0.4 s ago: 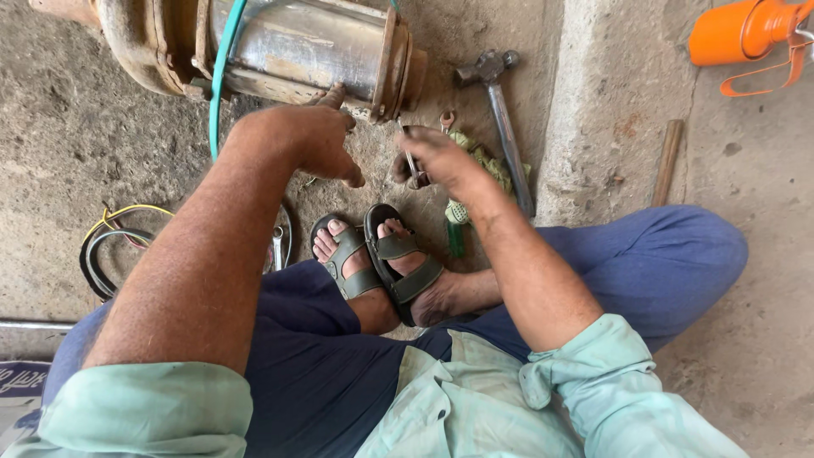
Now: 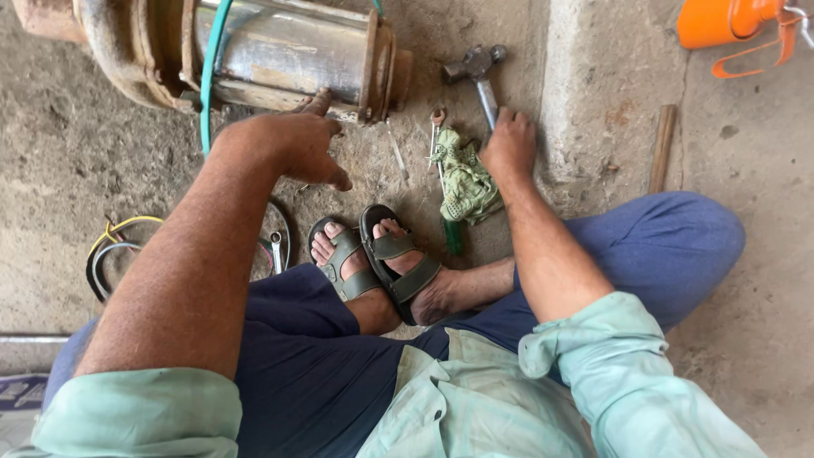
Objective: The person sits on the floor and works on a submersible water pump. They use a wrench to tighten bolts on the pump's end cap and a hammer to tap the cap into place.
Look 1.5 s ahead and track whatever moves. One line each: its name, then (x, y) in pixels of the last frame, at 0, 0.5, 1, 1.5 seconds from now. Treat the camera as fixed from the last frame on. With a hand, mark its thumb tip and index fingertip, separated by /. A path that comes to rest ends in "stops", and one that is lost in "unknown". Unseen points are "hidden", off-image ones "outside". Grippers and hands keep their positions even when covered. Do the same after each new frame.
ball-peen hammer with metal handle: (488, 104) (464, 145) (464, 141) (488, 108)
right hand: (489, 136)/(505, 114) (440, 146)/(443, 144) (444, 147)/(446, 142) (470, 117)/(487, 104)

